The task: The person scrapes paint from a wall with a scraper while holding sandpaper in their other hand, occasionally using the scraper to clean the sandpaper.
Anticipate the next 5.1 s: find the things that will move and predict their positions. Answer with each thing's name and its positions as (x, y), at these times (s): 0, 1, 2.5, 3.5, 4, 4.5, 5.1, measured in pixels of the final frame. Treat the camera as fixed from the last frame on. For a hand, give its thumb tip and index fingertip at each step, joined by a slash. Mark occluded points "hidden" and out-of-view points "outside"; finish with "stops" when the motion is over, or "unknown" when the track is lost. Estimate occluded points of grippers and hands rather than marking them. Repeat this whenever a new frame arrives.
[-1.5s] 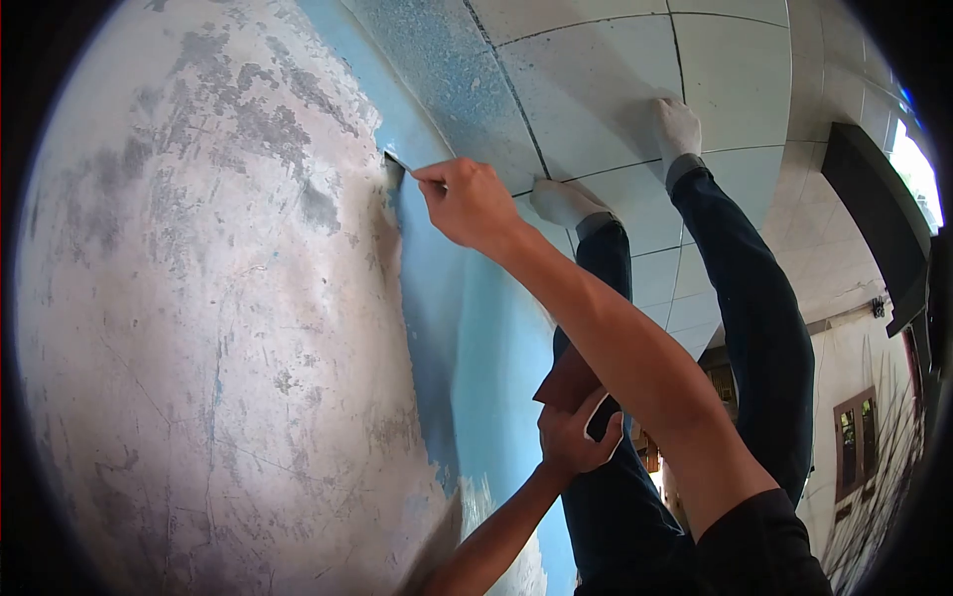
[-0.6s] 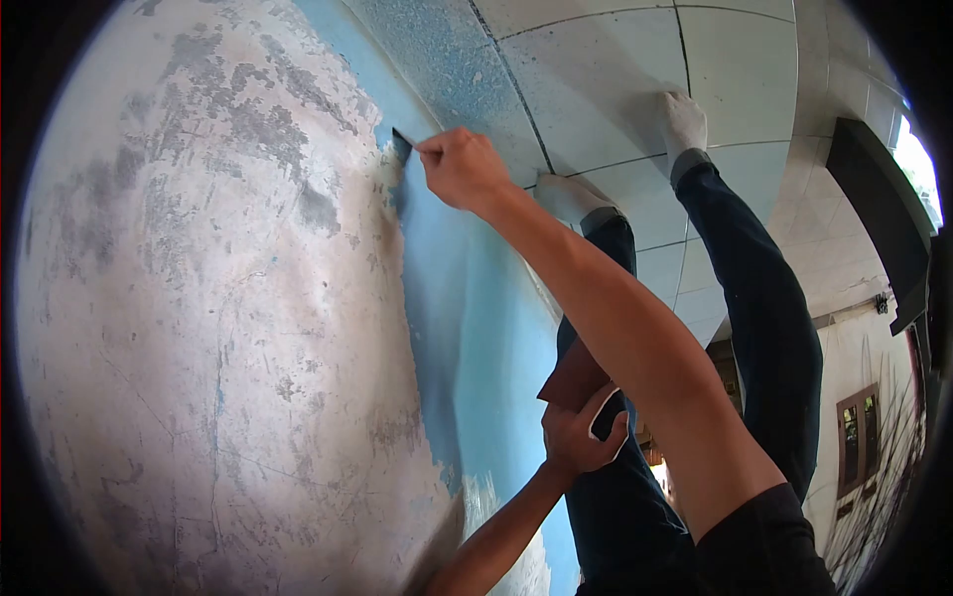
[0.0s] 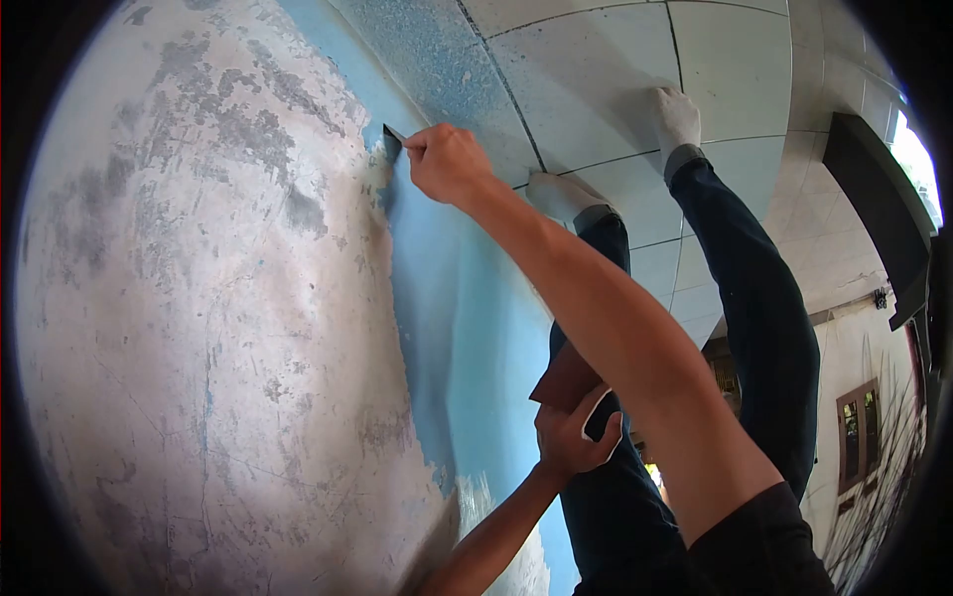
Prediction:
metal paint scraper: (405, 143) (397, 161) (387, 151) (393, 141) (389, 141) (394, 154) (398, 154)

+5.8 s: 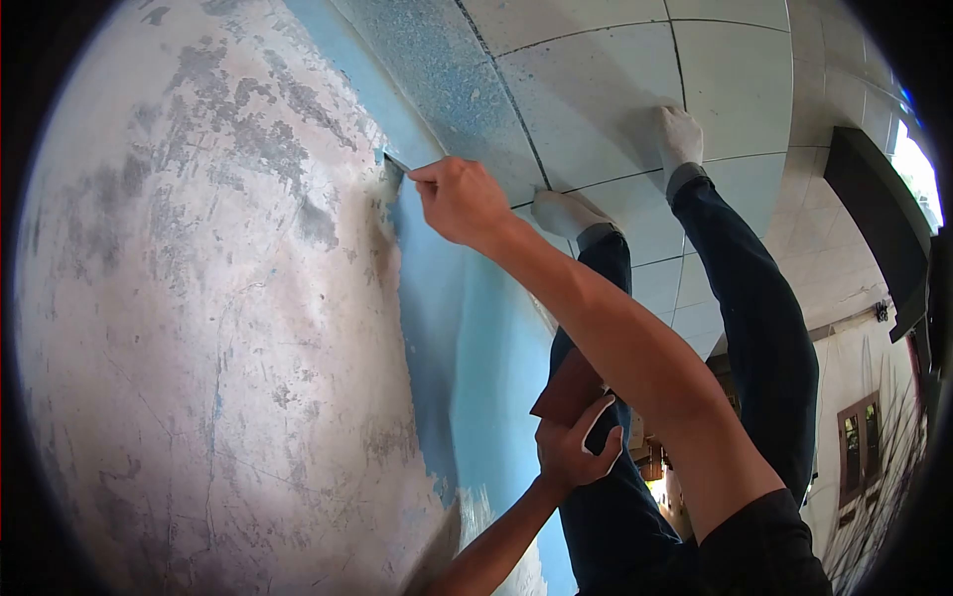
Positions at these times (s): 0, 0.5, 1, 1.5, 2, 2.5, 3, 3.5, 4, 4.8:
metal paint scraper: (407, 170) (408, 159) (410, 164) (409, 170) (440, 197) (611, 298) (674, 572) outside outside outside
reddish-brown sandpaper sheet: (567, 392) (568, 391) (569, 390) (568, 389) (576, 388) (572, 403) (606, 545) outside outside outside
left hand: (616, 427)/(611, 396) (618, 427)/(611, 397) (618, 426)/(611, 396) (617, 426)/(610, 395) (619, 425)/(614, 397) (616, 421)/(607, 400) outside/(570, 546) outside outside outside
right hand: (429, 184)/(411, 183) (431, 177)/(413, 177) (431, 176)/(416, 174) (433, 185)/(415, 180) (444, 211)/(451, 192) (632, 316)/(617, 287) (693, 573)/(688, 571) outside outside outside

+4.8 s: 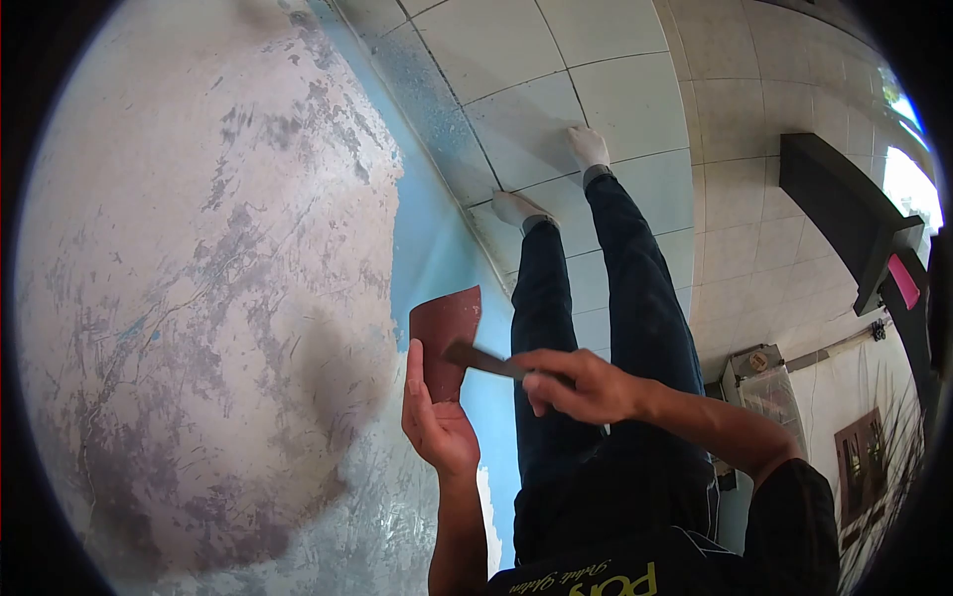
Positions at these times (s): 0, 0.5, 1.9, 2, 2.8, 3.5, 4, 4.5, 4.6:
metal paint scraper: (503, 368) (513, 373) (398, 214) (396, 208) (402, 183) (408, 187) (404, 194) (405, 186) (405, 194)
reddish-brown sandpaper sheet: (444, 337) (463, 352) (510, 277) (516, 281) (519, 265) (493, 284) (489, 288) stops
left hand: (405, 389)/(417, 341) (421, 389)/(429, 346) (519, 335)/(530, 285) (519, 333)/(535, 293) (504, 323)/(515, 297) stops
right hand: (525, 391)/(502, 375) (533, 384)/(527, 402) (409, 242)/(402, 216) (406, 227)/(401, 209) (405, 193)/(407, 191) stops

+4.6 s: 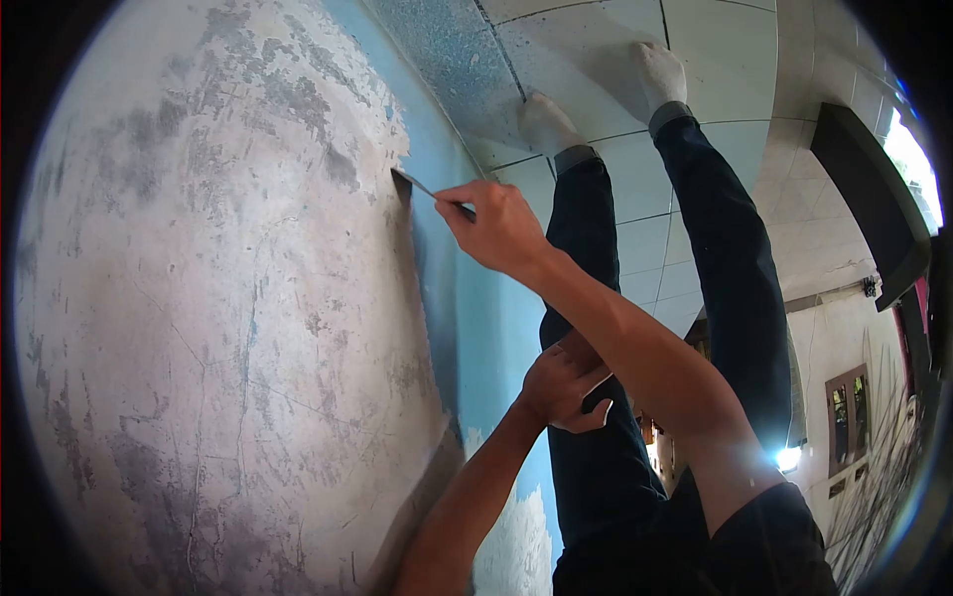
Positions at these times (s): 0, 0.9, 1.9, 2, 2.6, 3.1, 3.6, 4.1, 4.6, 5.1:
metal paint scraper: (429, 192) (424, 165) (430, 160) (430, 151) (433, 142) (428, 131) (436, 143) (426, 126) stops
reddish-brown sandpaper sheet: (581, 349) (576, 352) (576, 345) (574, 342) (578, 335) stops
left hand: (604, 400)/(617, 358) (603, 401)/(620, 355) (602, 397)/(616, 353) (603, 393)/(616, 347) (593, 393)/(617, 344) stops
right hand: (440, 203)/(438, 194) (438, 180)/(434, 179) (443, 166)/(437, 163) (444, 159)/(435, 159) (446, 148)/(441, 147) (445, 144)/(436, 145) (453, 154)/(445, 155) (440, 137)/(431, 139) (446, 141)/(440, 140) (441, 138)/(432, 140)

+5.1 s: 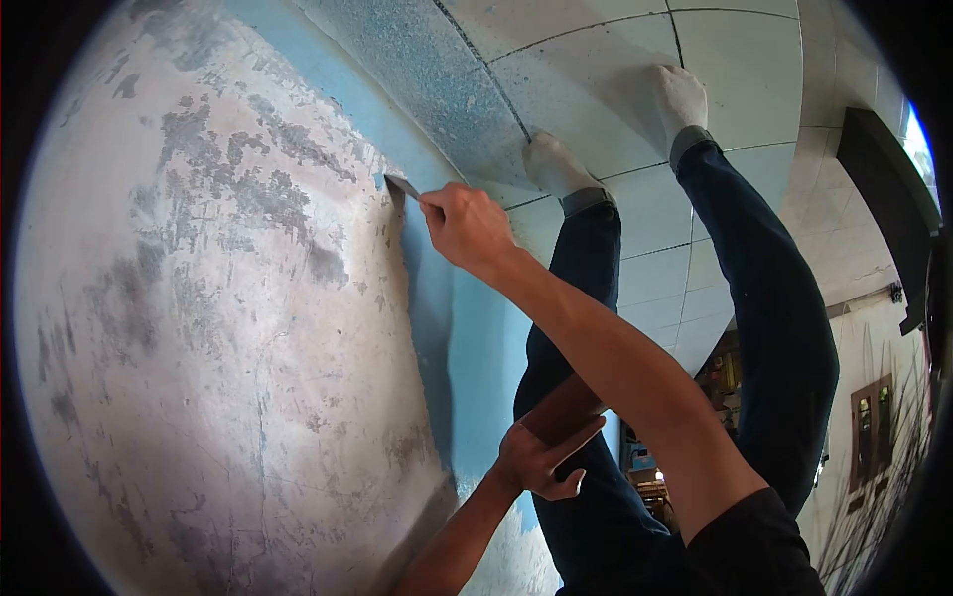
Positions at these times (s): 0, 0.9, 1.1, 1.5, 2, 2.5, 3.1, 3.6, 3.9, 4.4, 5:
right hand: (432, 209)/(423, 209) (430, 212)/(418, 208) (429, 214)/(418, 211) (431, 204)/(420, 201) (423, 221)/(413, 217) (426, 227)/(411, 220) (428, 234)/(413, 227) (430, 217)/(413, 210) (428, 212)/(412, 204) (423, 214)/(410, 206) (422, 228)/(402, 216)

